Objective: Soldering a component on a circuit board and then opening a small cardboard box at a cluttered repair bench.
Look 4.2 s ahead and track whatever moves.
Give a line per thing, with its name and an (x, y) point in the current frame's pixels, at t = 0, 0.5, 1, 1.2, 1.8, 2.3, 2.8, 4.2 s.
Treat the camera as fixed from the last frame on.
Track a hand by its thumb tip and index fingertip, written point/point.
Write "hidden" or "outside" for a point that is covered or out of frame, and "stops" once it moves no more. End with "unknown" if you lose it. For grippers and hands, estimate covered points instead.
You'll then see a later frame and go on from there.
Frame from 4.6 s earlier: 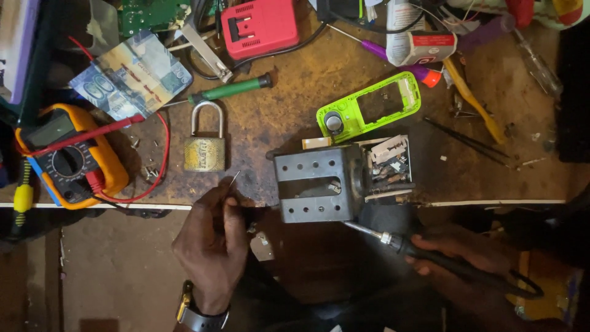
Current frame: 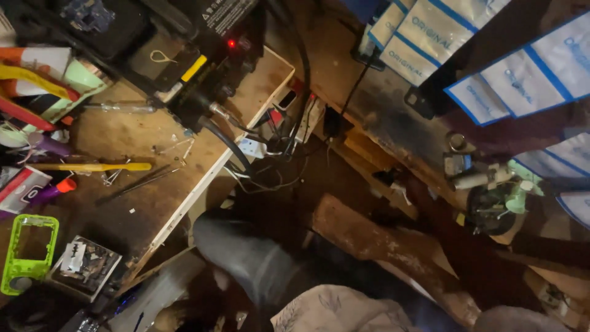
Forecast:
small orange-taped cardboard box: (367, 150) (366, 152) (362, 173) (363, 171) (382, 183) (367, 218) (367, 249) (354, 309)
right hand: (399, 172)/(393, 172) (389, 172)/(384, 165) (405, 205)/(400, 206) (413, 196)/(402, 200) (435, 196)/(427, 202) (425, 237)/(421, 189) (403, 249)/(415, 202) (411, 258)/(405, 242)

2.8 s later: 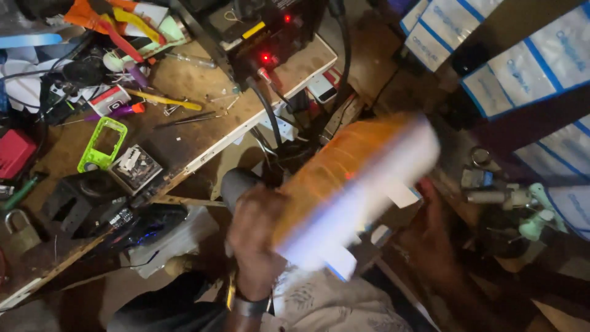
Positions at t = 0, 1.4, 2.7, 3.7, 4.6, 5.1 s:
small orange-taped cardboard box: (355, 203) (330, 243) (339, 252) stops
black strip of component carrier tape: hidden (337, 235) (343, 213) (313, 213) (313, 215) (346, 247)
left hand: (279, 233)/(277, 218) (312, 247)/(310, 236) (305, 279)/(317, 279) (324, 247)/(333, 240) (314, 236)/(326, 219) (351, 247)/(346, 226)
right hand: (391, 219)/(412, 183) (393, 221)/(390, 205) (336, 238)/(345, 206) (332, 231)/(323, 225) (342, 254)/(317, 240) (346, 216)/(343, 225)

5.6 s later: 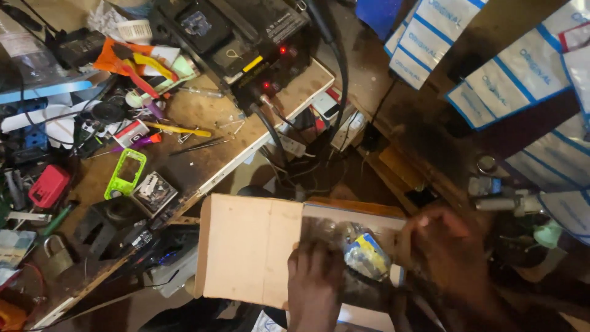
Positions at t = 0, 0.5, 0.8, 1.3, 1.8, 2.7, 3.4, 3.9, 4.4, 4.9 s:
small orange-taped cardboard box: (343, 263) (346, 262) (343, 259) (347, 260) (344, 261) (340, 254) (383, 234) (407, 196) (404, 189) (408, 182)
black strip of component carrier tape: (361, 277) (364, 247) (362, 250) (360, 253) (357, 256) (335, 244) hidden hidden hidden hidden
left hand: (334, 270)/(340, 248) (361, 263)/(342, 243) (360, 277)/(353, 270) (355, 301)/(369, 282) (350, 273)/(343, 263) (274, 308)/(266, 297) (357, 256)/(327, 235) (365, 206)/(348, 186) (401, 182)/(368, 171) (389, 186)/(371, 169)
right hand: (419, 220)/(414, 224) (392, 232)/(388, 209) (393, 231)/(385, 214) (394, 229)/(385, 213) (391, 231)/(386, 216) (397, 219)/(387, 206) (433, 242)/(428, 243) (454, 220)/(424, 225) (450, 197)/(422, 221) (433, 197)/(426, 215)

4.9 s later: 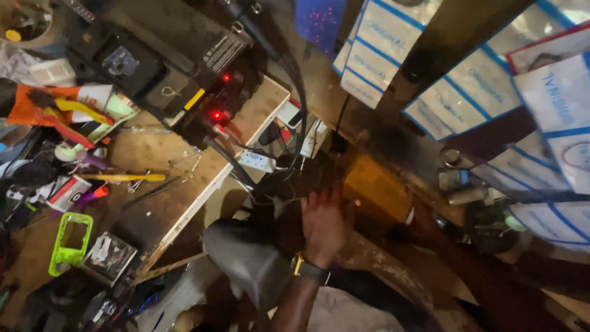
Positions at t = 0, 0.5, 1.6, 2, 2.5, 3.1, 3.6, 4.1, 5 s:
small orange-taped cardboard box: (378, 189) (368, 165) stops
left hand: (359, 202)/(339, 185) (347, 222)/(336, 200) (317, 237)/(318, 231) (309, 231)/(310, 222) (311, 228)/(313, 204) (302, 244)/(305, 226) (278, 254)/(280, 240) (188, 260)/(187, 248) outside
right hand: (405, 195)/(402, 214) (388, 208)/(383, 189) (336, 200)/(315, 195) (324, 223)/(315, 218) (318, 232)/(313, 221) (324, 227)/(318, 223) (322, 62)/(324, 65) (401, 75)/(388, 64) (351, 229)/(328, 232)

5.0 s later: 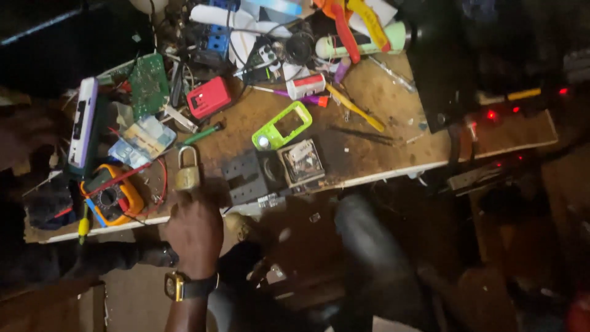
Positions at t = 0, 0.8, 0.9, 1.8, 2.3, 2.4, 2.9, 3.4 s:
short piece of solder wire: hidden hidden (433, 306) (464, 300) (466, 300) (467, 301) hidden hidden
left hand: (197, 210)/(201, 203) (383, 305)/(379, 299) (422, 319)/(421, 312) (452, 302)/(459, 299) (455, 304)/(461, 299) (455, 307)/(462, 300) (472, 319)/(475, 291) (472, 318)/(477, 289)
right hand: (465, 296)/(437, 278) outside outside outside outside outside outside outside

